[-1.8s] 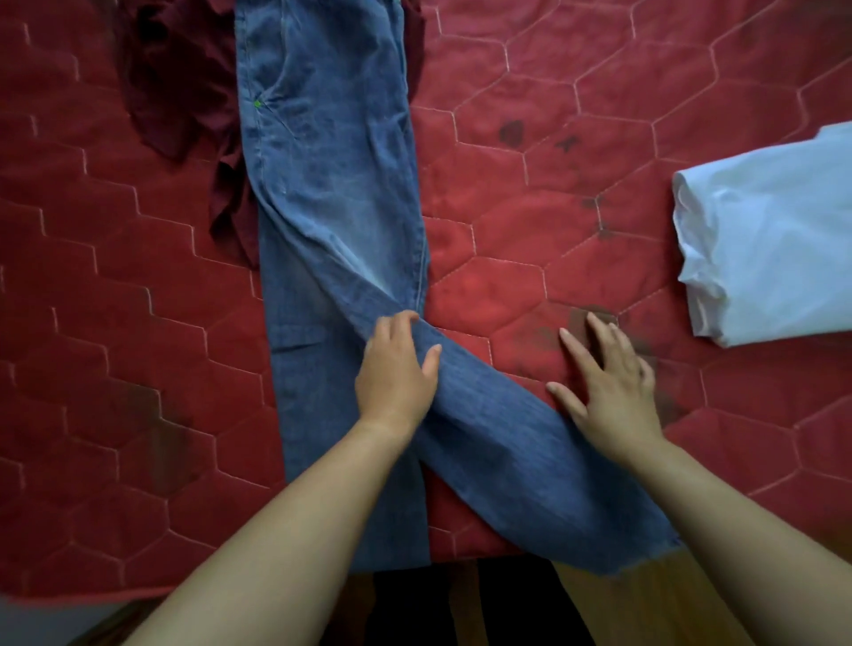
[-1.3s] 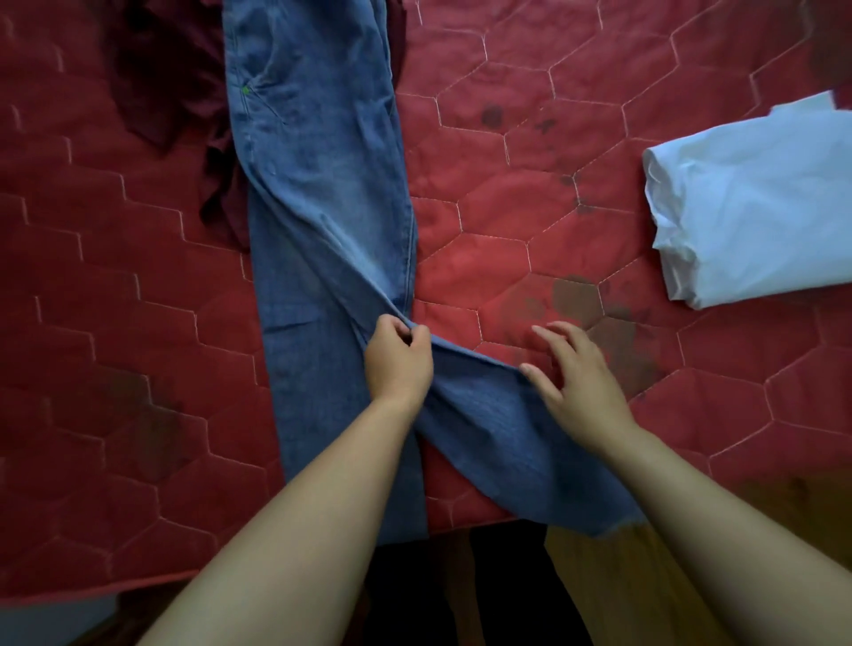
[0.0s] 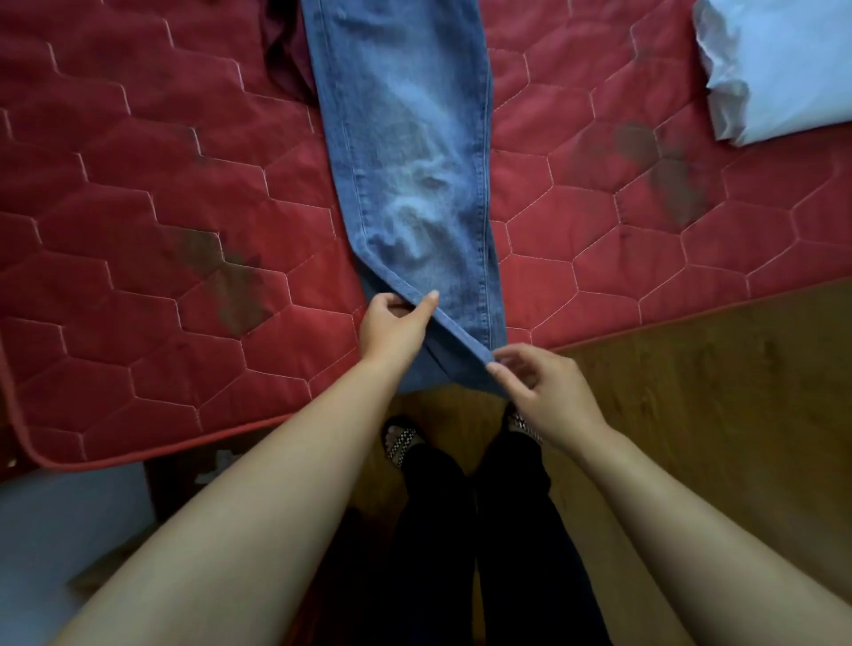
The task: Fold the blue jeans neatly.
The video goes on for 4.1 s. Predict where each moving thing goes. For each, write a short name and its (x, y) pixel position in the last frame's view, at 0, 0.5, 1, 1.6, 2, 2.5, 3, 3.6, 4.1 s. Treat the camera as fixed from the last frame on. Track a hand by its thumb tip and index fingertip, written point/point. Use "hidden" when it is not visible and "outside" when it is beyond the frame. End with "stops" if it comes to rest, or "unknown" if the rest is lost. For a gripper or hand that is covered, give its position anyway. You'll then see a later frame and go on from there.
blue jeans: (406, 147) (413, 178) (426, 161) (423, 30) outside outside outside outside outside
left hand: (433, 290)/(415, 301) (369, 334)/(369, 329) (386, 321)/(362, 310) (382, 151)/(374, 121) outside outside outside outside outside
right hand: (489, 366)/(490, 360) (463, 324)/(487, 296) (498, 312)/(521, 284) (547, 144)/(548, 88) outside outside outside outside outside

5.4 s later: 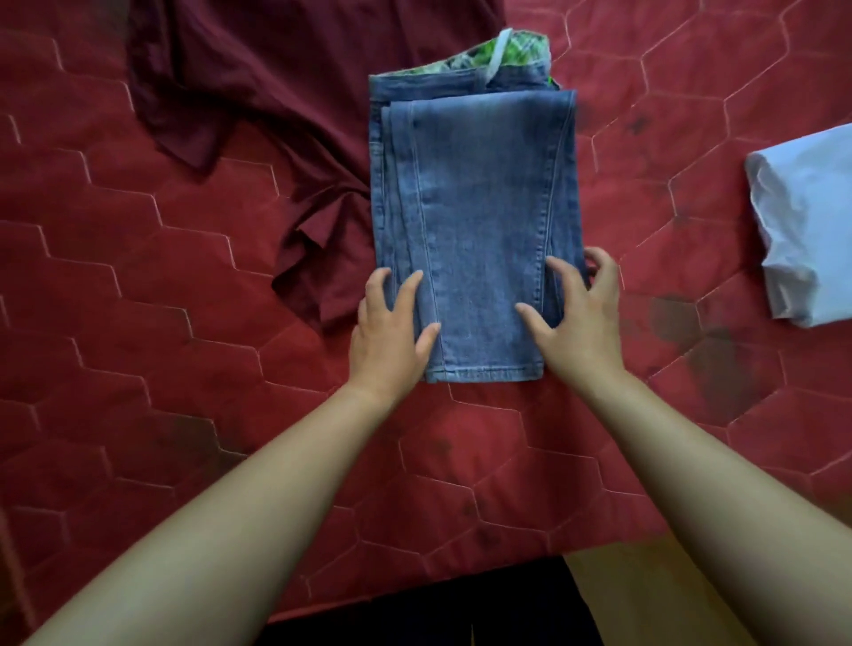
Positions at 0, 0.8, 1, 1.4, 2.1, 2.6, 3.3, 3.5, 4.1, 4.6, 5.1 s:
blue jeans: (477, 220) (478, 211) (481, 208) (478, 218) (595, 227) (592, 231) (698, 143) (688, 99) (604, 142) (609, 140) (638, 285)
left hand: (436, 322)/(415, 272) (415, 87)/(378, 55) (432, 136)/(364, 92) (429, 152)/(365, 89) (562, 274)/(584, 225) (522, 355)/(524, 320) (626, 137)/(620, 106) (624, 15)/(614, 0) (577, 106)/(571, 74) (563, 128)/(506, 84) (585, 258)/(519, 207)
right hand: (520, 304)/(551, 260) (521, 69)/(557, 15) (516, 110)/(577, 42) (524, 125)/(568, 64) (609, 261)/(637, 210) (594, 372)/(595, 336) (783, 232)/(800, 176) (700, 128)/(751, 53) (627, 107)/(642, 59) (650, 127)/(707, 61) (684, 284)/(754, 231)

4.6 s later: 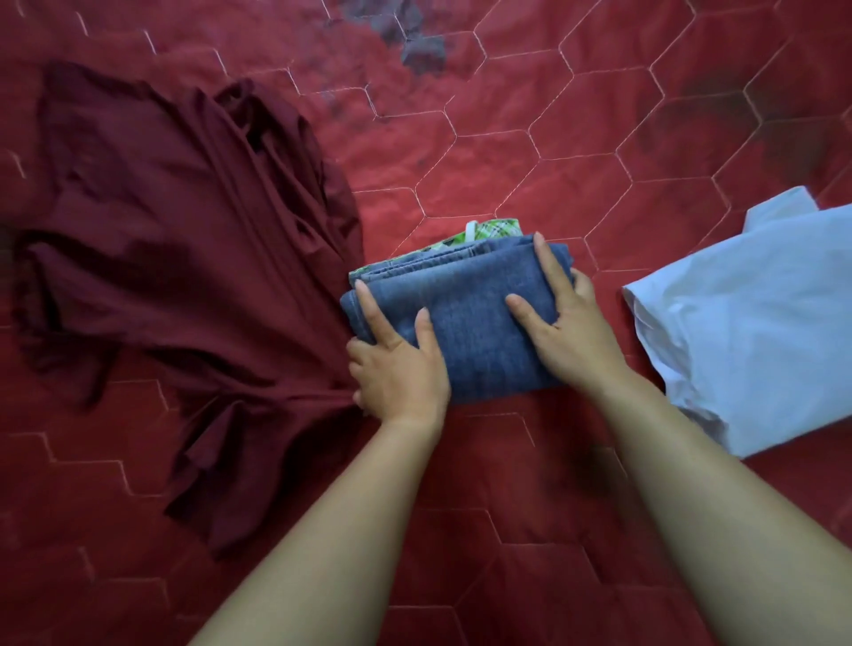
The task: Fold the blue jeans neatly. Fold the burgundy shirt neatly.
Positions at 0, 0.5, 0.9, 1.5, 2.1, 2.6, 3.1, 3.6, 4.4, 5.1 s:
blue jeans: (466, 317) (531, 466) (589, 459) outside outside outside hidden hidden hidden hidden
burgundy shirt: (200, 273) (200, 273) (200, 273) (200, 273) (200, 273) (200, 273) (200, 273) (230, 269) (323, 294) (388, 247)
left hand: (422, 309)/(354, 282) (472, 439)/(397, 392) (506, 398)/(410, 337) outside outside outside (807, 234)/(722, 170) (310, 414)/(268, 386) (327, 386)/(301, 357) (376, 353)/(335, 308)
right hand: (505, 295)/(539, 230) (582, 452)/(632, 393) (657, 442)/(741, 366) outside outside outside (804, 242)/(795, 173) (333, 337)/(324, 282) (404, 315)/(384, 273) (465, 320)/(444, 268)

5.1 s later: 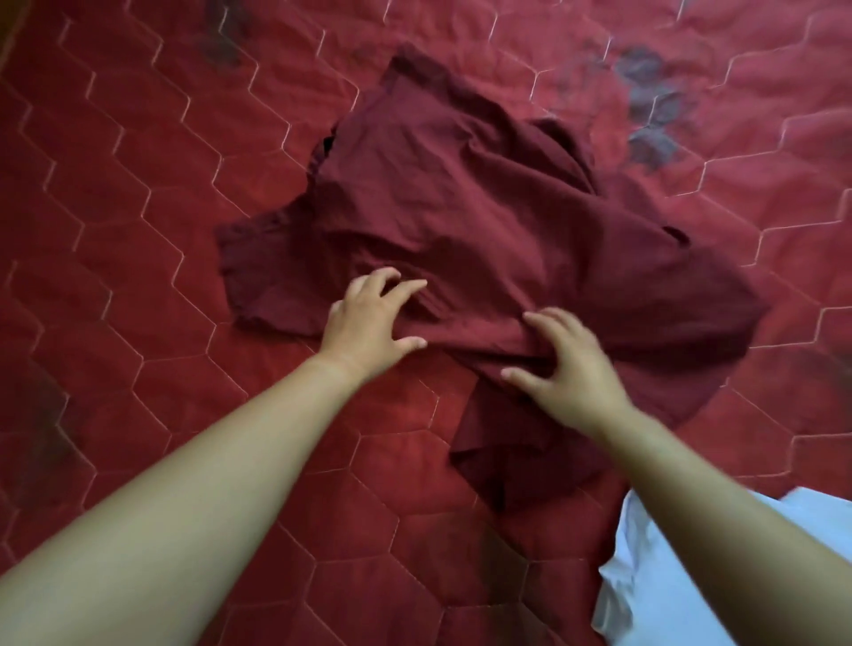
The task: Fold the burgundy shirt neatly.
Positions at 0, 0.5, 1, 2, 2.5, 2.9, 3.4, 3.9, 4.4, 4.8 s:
burgundy shirt: (493, 266) (522, 277) hidden (385, 395) (433, 367) (422, 336) (431, 346) (454, 357) (526, 366) (570, 380)
left hand: (422, 341)/(421, 283) (396, 371)/(420, 341) unknown
right hand: (507, 376)/(524, 324) (655, 391)/(632, 365) unknown

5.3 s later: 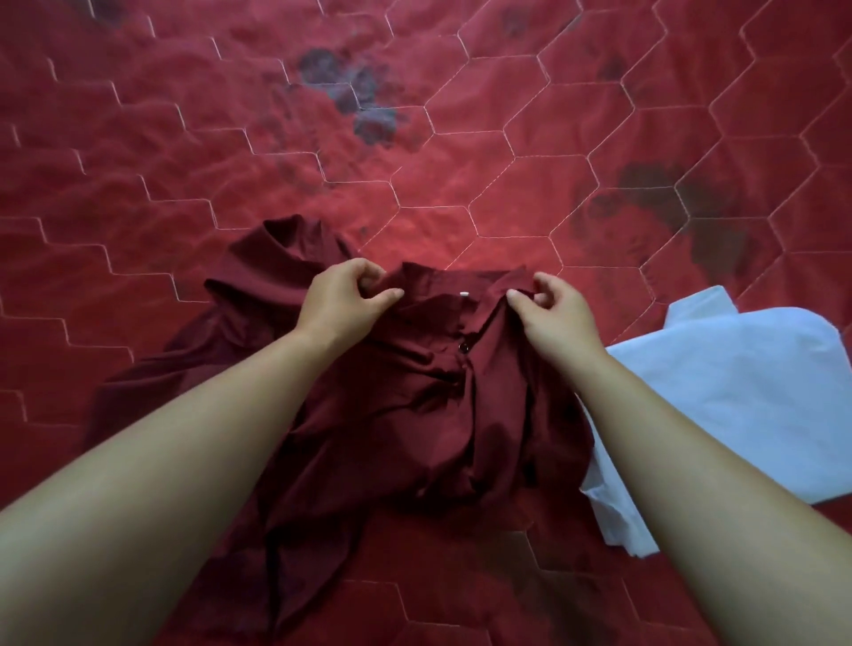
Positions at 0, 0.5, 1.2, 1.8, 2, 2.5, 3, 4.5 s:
burgundy shirt: (379, 400) (132, 463) hidden hidden hidden hidden hidden hidden
left hand: (398, 286)/(383, 277) outside unknown
right hand: (509, 286)/(520, 277) (509, 87)/(555, 79) unknown

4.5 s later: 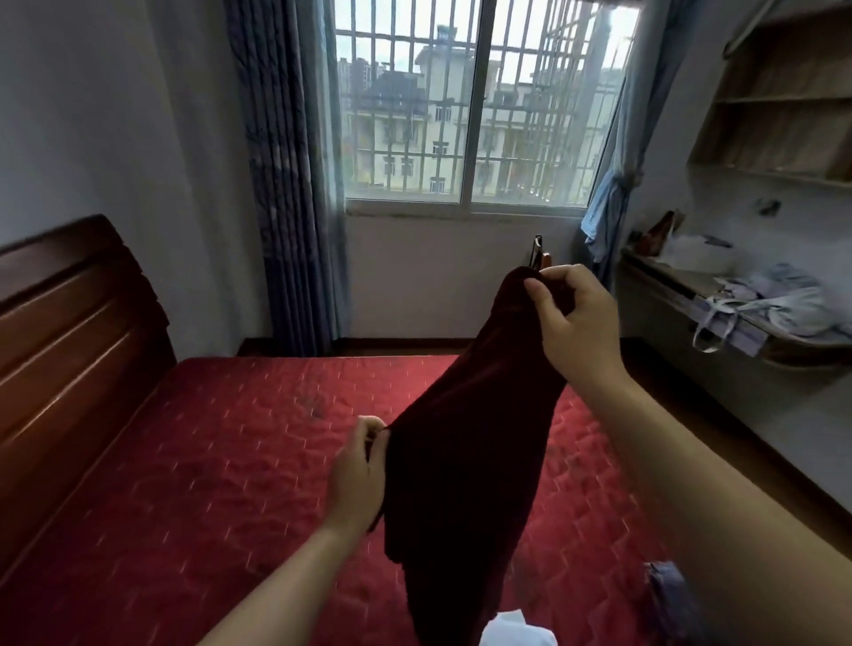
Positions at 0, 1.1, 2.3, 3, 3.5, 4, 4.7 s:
burgundy shirt: (466, 453) outside outside outside outside outside outside
left hand: (387, 429)/(396, 436) outside outside (221, 634)/(213, 636) (292, 619)/(291, 607) (299, 592)/(298, 567) outside
right hand: (526, 280)/(530, 278) outside outside/(305, 628) outside/(330, 643) (348, 642)/(369, 623) (345, 558)/(355, 543) outside

